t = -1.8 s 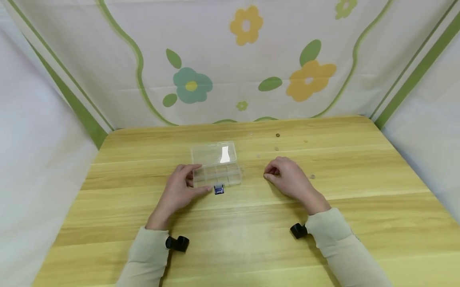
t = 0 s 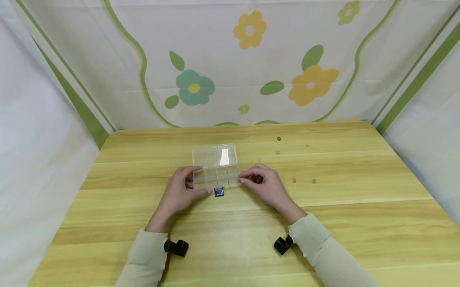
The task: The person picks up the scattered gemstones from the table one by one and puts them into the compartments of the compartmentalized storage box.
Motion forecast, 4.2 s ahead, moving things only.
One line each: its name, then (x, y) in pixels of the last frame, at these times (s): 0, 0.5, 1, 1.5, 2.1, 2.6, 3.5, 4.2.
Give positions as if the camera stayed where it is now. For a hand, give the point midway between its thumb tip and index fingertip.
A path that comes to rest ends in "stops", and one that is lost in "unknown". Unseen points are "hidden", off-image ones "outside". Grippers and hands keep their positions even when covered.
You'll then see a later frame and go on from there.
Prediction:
small clear gemstone: (259, 159) (259, 159) (259, 159) (259, 159) (257, 160) (257, 160) (256, 160) (249, 160)
right hand: (240, 180) (241, 179) (260, 161) (259, 161) (259, 160) (259, 160) (257, 161) (250, 160)

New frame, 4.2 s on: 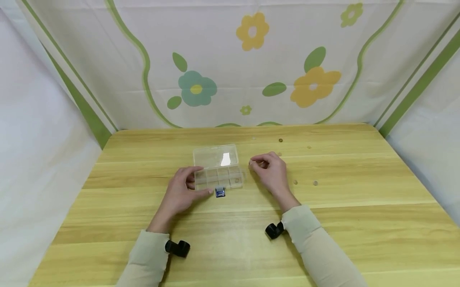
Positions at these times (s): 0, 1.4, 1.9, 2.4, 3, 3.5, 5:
small clear gemstone: (251, 161) (241, 164) hidden hidden hidden hidden hidden
small tan gemstone: (280, 154) (280, 154) (280, 154) (280, 154) (279, 154) (278, 153) (233, 166)
right hand: (251, 162) (242, 164) (253, 159) (279, 152) (281, 154) (279, 154) (234, 167)

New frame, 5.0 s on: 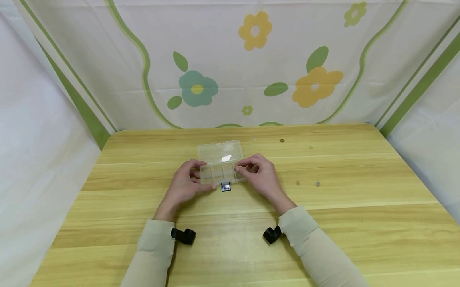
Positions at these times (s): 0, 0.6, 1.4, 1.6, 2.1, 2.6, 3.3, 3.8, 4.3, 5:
small tan gemstone: (235, 167) (232, 171) (231, 177) (231, 177) hidden hidden hidden hidden hidden hidden
right hand: (236, 168) (233, 172) (233, 173) (233, 173) (237, 167) (254, 143) stops

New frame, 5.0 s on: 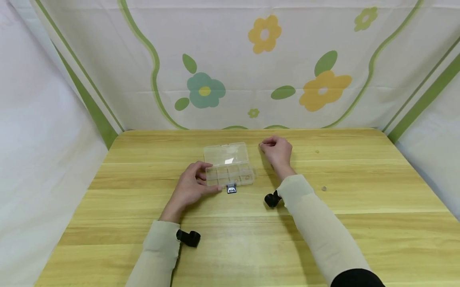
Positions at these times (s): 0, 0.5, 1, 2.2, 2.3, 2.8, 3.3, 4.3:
small pale white gemstone: (260, 143) (257, 148) (257, 151) (250, 157) (250, 158) (247, 158) (239, 162) (237, 165)
right hand: (262, 143) (259, 148) (260, 151) (252, 157) (250, 157) (247, 159) (239, 163) (238, 166)

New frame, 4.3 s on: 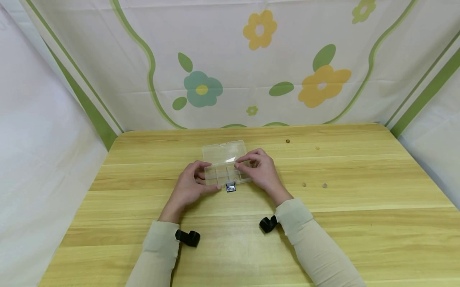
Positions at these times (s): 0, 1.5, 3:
right hand: (236, 164) (253, 153) (288, 140)

